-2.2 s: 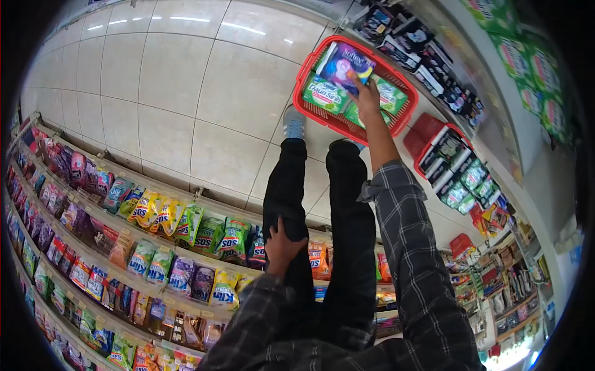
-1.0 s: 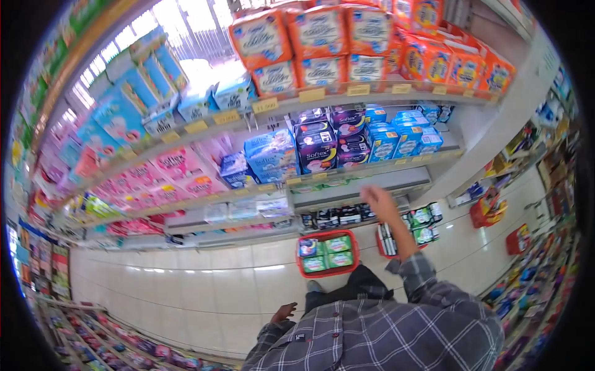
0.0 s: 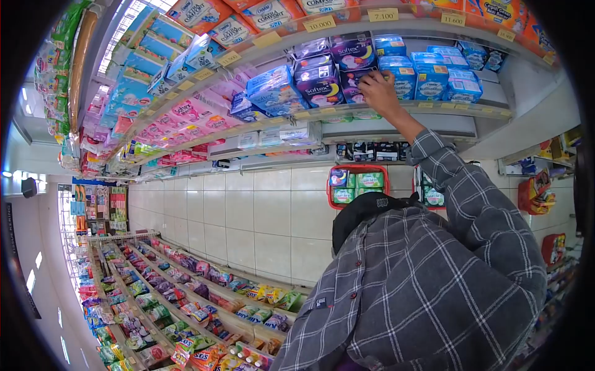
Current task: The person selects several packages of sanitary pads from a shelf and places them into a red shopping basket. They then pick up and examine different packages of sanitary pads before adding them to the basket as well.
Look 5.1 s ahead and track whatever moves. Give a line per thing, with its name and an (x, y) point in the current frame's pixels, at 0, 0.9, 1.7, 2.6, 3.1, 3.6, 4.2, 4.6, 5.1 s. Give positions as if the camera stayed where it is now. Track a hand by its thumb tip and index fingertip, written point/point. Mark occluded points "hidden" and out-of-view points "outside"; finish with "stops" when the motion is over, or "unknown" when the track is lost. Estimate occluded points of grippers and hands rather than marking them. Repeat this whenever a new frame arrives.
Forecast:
small purple Softex pad pack: (353, 51) (351, 55) (353, 161) (278, 191) (273, 196) (304, 214) (360, 191) (355, 175) (355, 175)
left hand: (329, 249)/(332, 249) (368, 114)/(360, 87) (356, 164)/(332, 141) (252, 185)/(268, 180) (250, 191)/(263, 185) (281, 212)/(288, 211) (325, 208)/(320, 198) (339, 192)/(341, 179) (338, 190)/(338, 176)
right hand: (364, 91)/(362, 88) (361, 58)/(357, 41) (362, 145)/(359, 133) (278, 192)/(290, 174) (279, 202)/(299, 185) (309, 219)/(321, 217) (363, 192)/(369, 193) (356, 182)/(364, 176) (356, 183)/(367, 177)

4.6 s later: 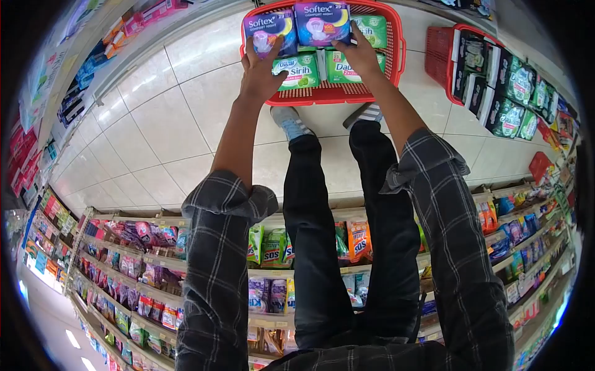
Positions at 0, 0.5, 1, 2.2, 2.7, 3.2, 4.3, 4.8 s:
left hand: (284, 75)/(282, 38) (279, 70)/(273, 33) (253, 208)/(239, 187) (310, 268)/(306, 243) unknown
right hand: (329, 43)/(345, 25) (330, 46)/(354, 28) (372, 204)/(386, 201) unknown

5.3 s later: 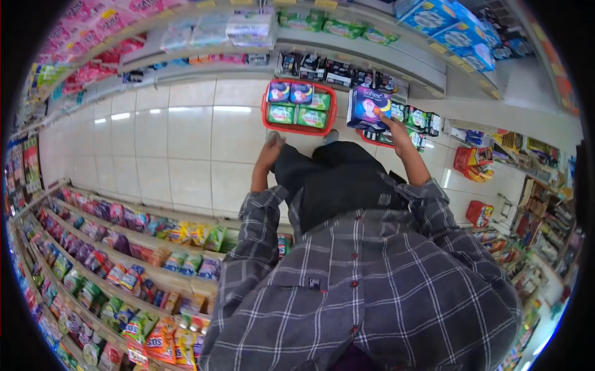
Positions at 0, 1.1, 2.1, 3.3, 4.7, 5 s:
small purple Softex pad pack: (369, 109) (325, 99) stops
large dark purple Softex pad pack: hidden hidden hidden hidden outside (349, 24)
left hand: (286, 137)/(278, 137) (325, 185)/(305, 186) (318, 184)/(300, 184) (310, 180)/(293, 180) (233, 172)/(235, 173) (104, 179)/(119, 158)
right hand: (380, 114)/(381, 118) (328, 102)/(330, 102) (296, 104)/(297, 82) (294, 117)/(296, 107) outside (391, 23)/(395, 9)

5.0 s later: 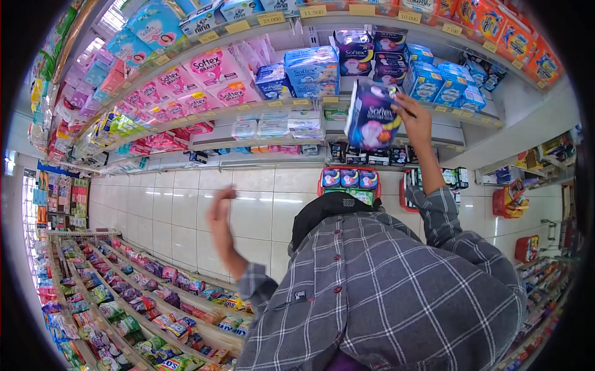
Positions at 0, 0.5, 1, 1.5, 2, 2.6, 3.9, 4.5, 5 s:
large dark purple Softex pad pack: (374, 115) (392, 149) (358, 153) (351, 158) (318, 176) (330, 200) (332, 187) (334, 194) (334, 194)
right hand: (395, 108)/(395, 98) (424, 134)/(425, 132) (390, 125)/(391, 121) (378, 125)/(380, 119) (326, 143)/(327, 129) (339, 203)/(342, 201) (347, 205)/(352, 201) (377, 212)/(383, 209) (359, 40)/(355, 33)

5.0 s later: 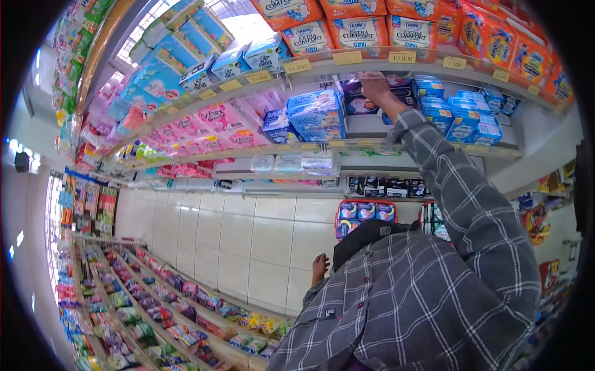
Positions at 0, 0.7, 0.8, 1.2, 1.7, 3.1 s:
large dark purple Softex pad pack: (360, 95) (349, 89) (354, 90) (376, 93) (377, 179) (273, 221)
left hand: (323, 253)/(325, 253) (347, 278)/(347, 278) (344, 280)/(345, 279) (315, 257)/(319, 257) (337, 212)/(327, 179) (248, 228)/(271, 211)
right hand: (363, 80)/(358, 71) (352, 69)/(350, 63) (355, 69)/(352, 63) (376, 87)/(374, 84) (377, 172)/(383, 168) (280, 251)/(306, 212)

